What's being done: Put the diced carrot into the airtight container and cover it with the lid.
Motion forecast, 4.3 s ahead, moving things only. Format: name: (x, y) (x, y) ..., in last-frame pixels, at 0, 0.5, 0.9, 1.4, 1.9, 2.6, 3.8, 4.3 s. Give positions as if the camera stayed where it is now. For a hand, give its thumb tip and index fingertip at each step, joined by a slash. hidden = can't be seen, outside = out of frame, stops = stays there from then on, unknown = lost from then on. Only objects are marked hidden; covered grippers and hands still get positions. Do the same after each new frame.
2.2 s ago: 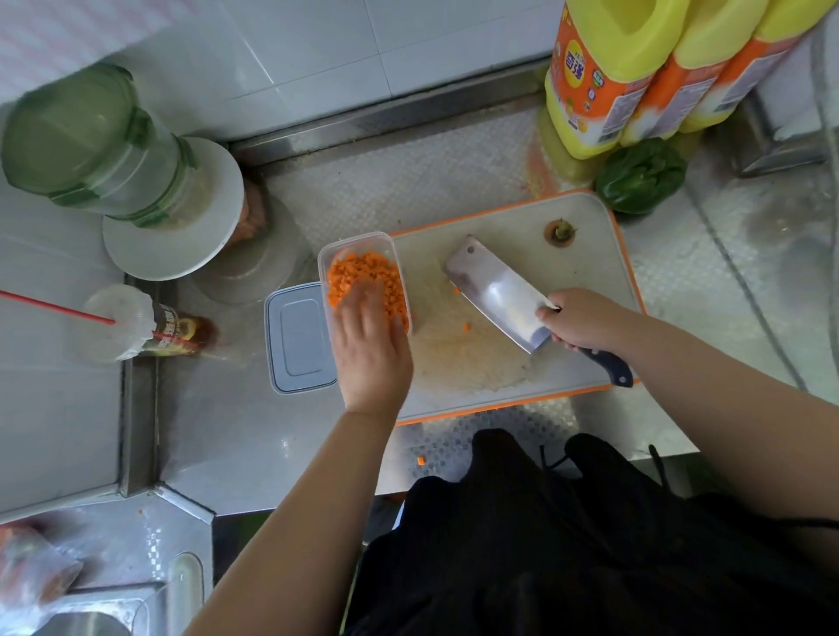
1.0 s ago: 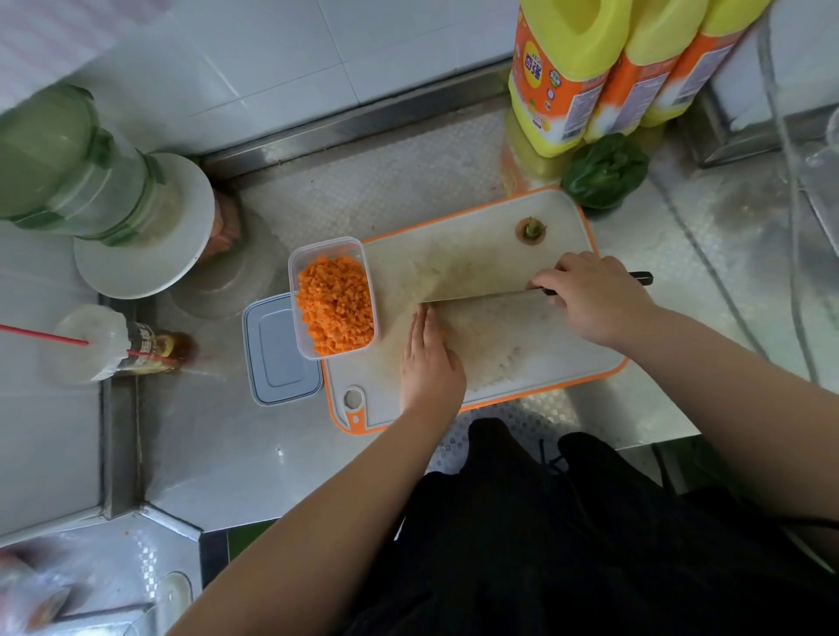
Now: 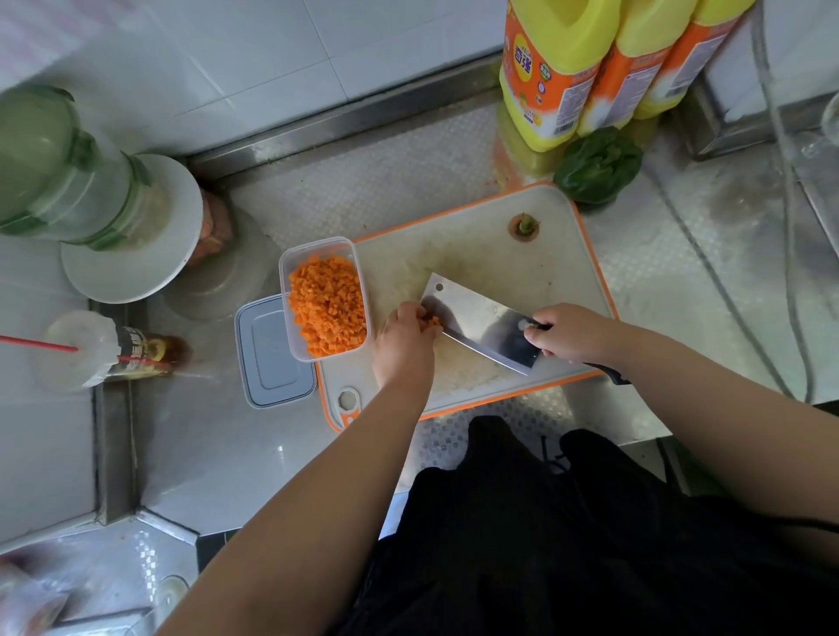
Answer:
steel cleaver with black handle: (505, 333) (444, 297) (444, 273) (448, 261) (450, 225) (456, 258) stops
clear plastic container of diced carrot: (325, 300) (325, 300) (325, 300) (325, 300) (325, 300) (275, 304) (279, 324) (306, 316)
grey-blue rectangular lid: (271, 353) (271, 353) (271, 353) (271, 353) (271, 353) (272, 346) (312, 294) (336, 302)
few loose diced carrot bits: (430, 321) (361, 291) hidden hidden hidden hidden hidden hidden
left hand: (429, 323)/(422, 311) (359, 295)/(362, 287) (314, 305)/(331, 283) (380, 266)/(401, 275) (318, 281)/(322, 261) (284, 355)/(234, 369) (298, 328)/(301, 324) (303, 339)/(308, 323)
right hand: (528, 330)/(544, 344) (462, 296)/(481, 312) (469, 274)/(493, 298) (488, 298)/(476, 269) (493, 270)/(475, 262) (361, 322)/(359, 306) (341, 303)/(341, 256) (359, 314)/(356, 277)

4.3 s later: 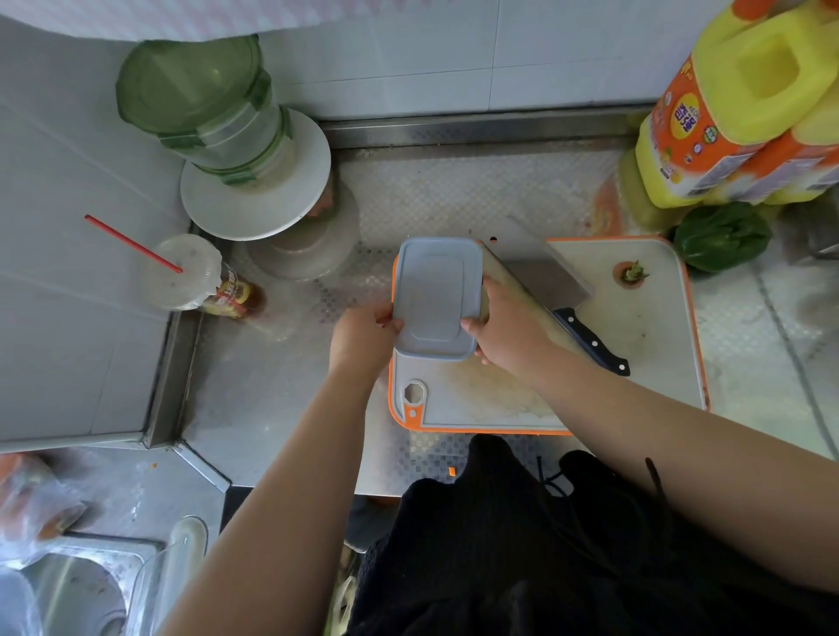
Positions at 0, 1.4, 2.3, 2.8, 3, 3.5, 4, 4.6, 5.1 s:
clear plastic container of diced carrot: (438, 302) (442, 317) (442, 316) (443, 315) (443, 317) (431, 282) stops
grey-blue rectangular lid: (438, 296) (439, 313) (443, 316) (443, 314) (443, 315) (431, 278) stops
carrot top with green stem: (631, 274) (631, 274) (631, 274) (631, 274) (631, 274) (631, 274) (628, 284) (625, 296) (483, 351)
single small carrot cube: (452, 471) (452, 471) (452, 471) (452, 471) (452, 471) (452, 471) (452, 471) (452, 460) (452, 452)
left hand: (394, 322)/(399, 309) (405, 340)/(403, 310) (398, 259)/(399, 273) (388, 270)/(391, 270) (412, 331)/(399, 293) (387, 301)/(374, 277) (474, 451)/(469, 432) (462, 473)/(457, 460) (444, 460)/(436, 447)
right hand: (460, 313)/(464, 278) (461, 344)/(481, 330) (463, 260)/(474, 264) (466, 318)/(478, 299) (476, 345)/(476, 317) (453, 334)/(456, 303) (614, 295)/(612, 259) (616, 294)/(614, 288) (482, 341)/(480, 351)

